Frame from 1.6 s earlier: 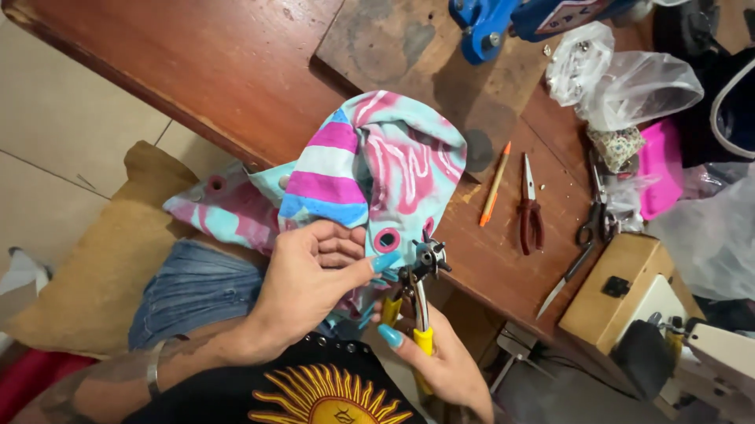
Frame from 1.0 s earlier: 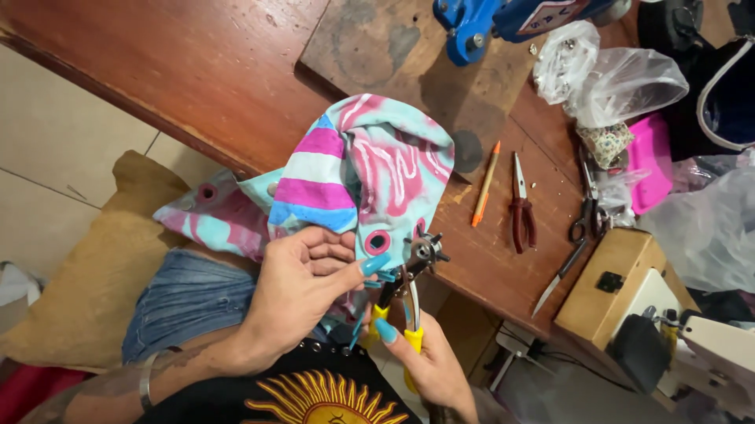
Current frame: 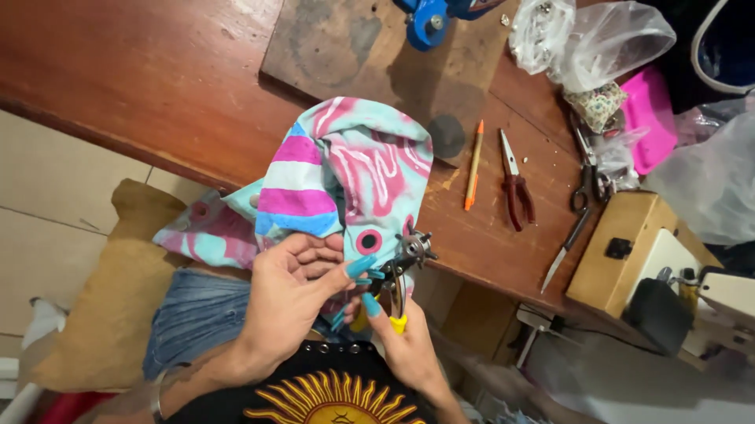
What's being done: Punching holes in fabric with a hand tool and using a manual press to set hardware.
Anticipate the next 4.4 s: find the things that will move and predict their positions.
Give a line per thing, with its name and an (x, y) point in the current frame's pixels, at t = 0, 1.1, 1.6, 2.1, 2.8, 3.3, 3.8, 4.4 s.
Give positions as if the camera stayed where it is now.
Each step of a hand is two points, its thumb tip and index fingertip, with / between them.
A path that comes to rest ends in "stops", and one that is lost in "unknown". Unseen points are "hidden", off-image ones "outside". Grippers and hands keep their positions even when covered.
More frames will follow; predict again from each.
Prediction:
turquoise and pink patterned fabric with eyelets: (342, 188) (339, 191) (329, 199) (316, 198) (299, 201) (296, 199) (296, 199) (305, 206)
yellow-handled rotary hole punch: (398, 283) (398, 290) (374, 305) (379, 289) (372, 280) (373, 276) (374, 272) (370, 279)
left hand: (356, 270)/(342, 250) (352, 293)/(359, 245) (343, 246)/(322, 272) (330, 231)/(324, 277) (316, 241)/(308, 279) (316, 240)/(304, 284) (318, 241)/(312, 273) (323, 246)/(320, 289)
right hand: (369, 305)/(356, 299) (375, 309)/(369, 290) (365, 326)/(370, 301) (363, 316)/(343, 298) (350, 309)/(338, 287) (349, 302)/(341, 293) (349, 293)/(351, 304) (355, 311)/(333, 302)

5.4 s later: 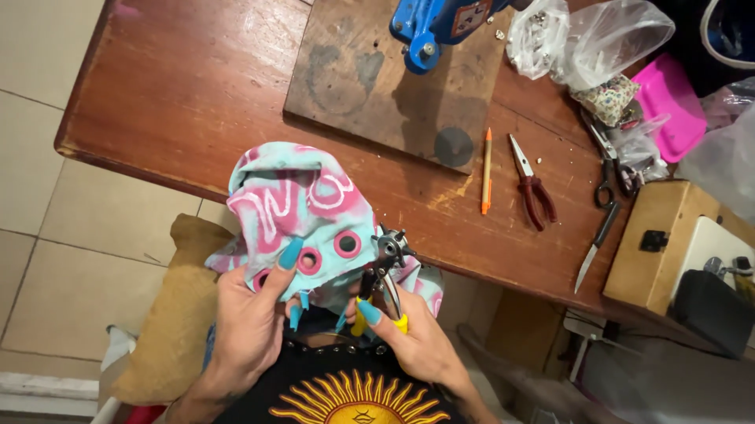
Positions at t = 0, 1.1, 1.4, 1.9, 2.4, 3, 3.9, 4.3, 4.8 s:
turquoise and pink patterned fabric with eyelets: (304, 226) (304, 228) (301, 225) (296, 229) (294, 236) (322, 223) (329, 214) stops
yellow-handled rotary hole punch: (382, 280) (380, 285) (392, 287) (365, 306) (377, 286) (364, 288) (387, 290) (388, 285) (387, 281)
left hand: (292, 259)/(294, 281) (328, 292)/(329, 251) (310, 248)/(293, 215) (283, 262)/(296, 246) (264, 270)/(274, 228) (311, 249)/(325, 213) (340, 235)/(335, 203) stops
right hand: (366, 307)/(349, 308) (355, 304)/(355, 300) (370, 309)/(355, 298) (359, 343)/(330, 323) (361, 311)/(347, 318) (373, 305)/(392, 268) (364, 310)/(355, 289) (365, 303)/(356, 305) (363, 296)/(365, 313)

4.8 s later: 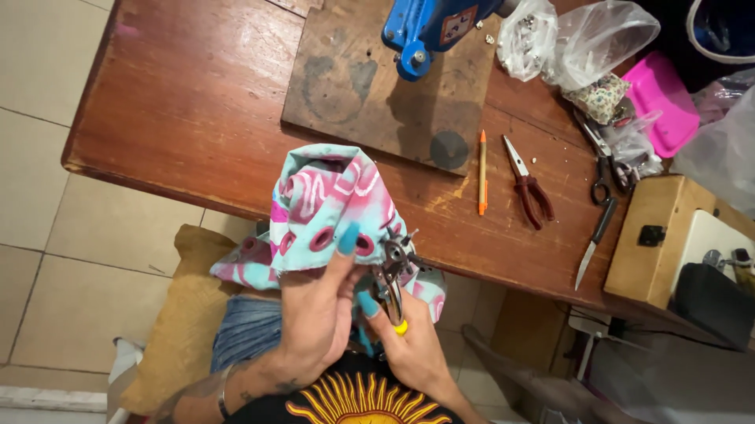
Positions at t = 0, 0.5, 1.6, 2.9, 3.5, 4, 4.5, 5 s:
turquoise and pink patterned fabric with eyelets: (334, 221) (325, 228) (307, 242) (304, 244) (318, 238) (343, 242) (396, 245) (367, 231)
yellow-handled rotary hole punch: (390, 286) (388, 295) (383, 302) (385, 293) (431, 297) (561, 190) (564, 184) (565, 193)
left hand: (347, 246)/(341, 214) (309, 242)/(327, 248) (335, 257)/(332, 251) (333, 264)/(321, 303) (328, 242)/(340, 245) (351, 262)/(360, 255) (363, 273)/(350, 275) (342, 172)/(354, 167)
right hand: (368, 302)/(371, 318) (377, 326)/(351, 303) (361, 323)/(361, 289) (355, 313)/(361, 321) (439, 339)/(411, 305) (558, 216)/(603, 204) (578, 193)/(613, 187) (408, 277)/(417, 253)

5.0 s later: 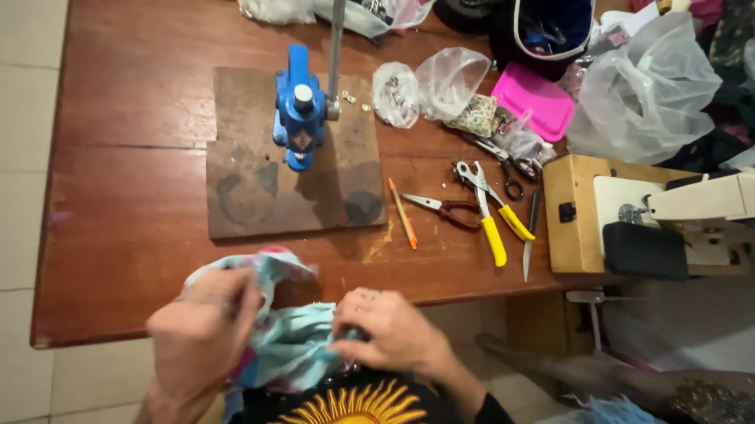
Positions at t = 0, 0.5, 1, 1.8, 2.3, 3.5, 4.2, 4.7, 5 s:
turquoise and pink patterned fabric with eyelets: (283, 324) (302, 365) outside (332, 320) (326, 304) (318, 308) (329, 325) (323, 332) (321, 331)
left hand: (247, 286)/(254, 279) (300, 369)/(278, 304) (358, 421)/(351, 410) (321, 276)/(325, 277) (315, 262)/(319, 261) (312, 248)/(317, 256) (326, 257)/(338, 269) (308, 244)/(323, 265) (307, 250)/(320, 272)
right hand: (330, 349)/(338, 322) (339, 348)/(340, 324) (446, 350)/(424, 345) (464, 99)/(459, 103) (425, 91)/(429, 110) (393, 215)/(384, 209) (342, 257)/(339, 250) (320, 253)/(318, 246) (323, 250)/(324, 247)

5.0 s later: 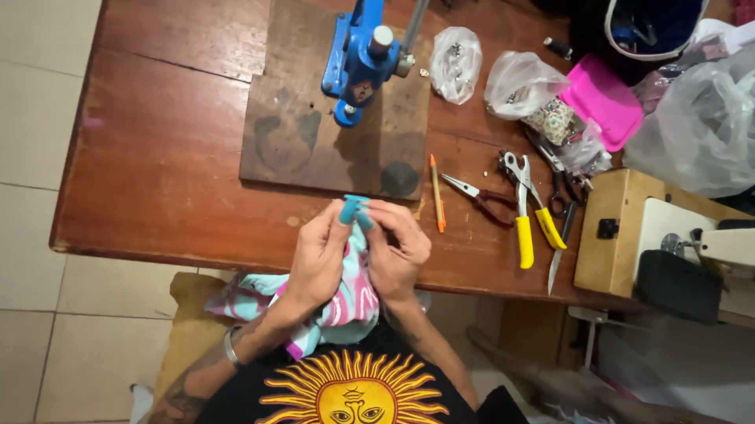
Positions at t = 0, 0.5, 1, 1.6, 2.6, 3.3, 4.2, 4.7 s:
turquoise and pink patterned fabric with eyelets: (344, 300) (360, 295) (356, 301) (347, 300) (351, 328) (377, 317) (361, 311) (369, 314)
left hand: (345, 214)/(353, 239) (388, 244)/(385, 237) (382, 237)/(364, 226) (355, 228)/(346, 228) (386, 299)/(376, 286) (380, 313)/(352, 337) (369, 348)/(347, 354) (371, 331)/(348, 331)
right hand: (362, 217)/(363, 215) (359, 240)/(363, 228) (373, 242)/(375, 246) (384, 236)/(377, 235) (375, 259)/(374, 259) (393, 305)/(388, 303) (397, 340)/(394, 338) (398, 334)/(389, 328)

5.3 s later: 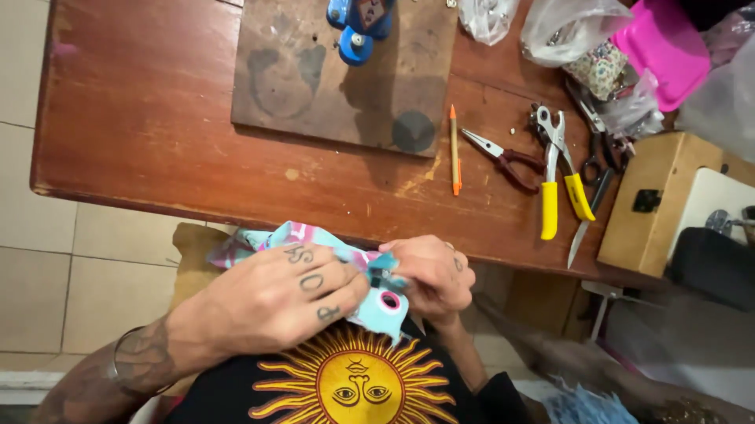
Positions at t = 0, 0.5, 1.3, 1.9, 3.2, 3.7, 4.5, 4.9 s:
turquoise and pink patterned fabric with eyelets: (366, 277) (362, 270) (365, 270) (363, 268) (356, 285) (355, 283) (352, 272) (346, 272)
left hand: (350, 298)/(369, 283) (352, 298)/(367, 286) (370, 300)/(387, 282) (368, 295)/(369, 283) (371, 330)/(369, 309) (366, 336)/(361, 320) (346, 300)/(354, 289) (349, 295)/(332, 286)
right hand: (395, 277)/(390, 262) (414, 302)/(417, 280) (415, 328)/(425, 322) (417, 309)/(429, 305) (408, 312)/(398, 310) (407, 317)/(399, 307) (385, 306)/(384, 289) (361, 369)/(378, 286)

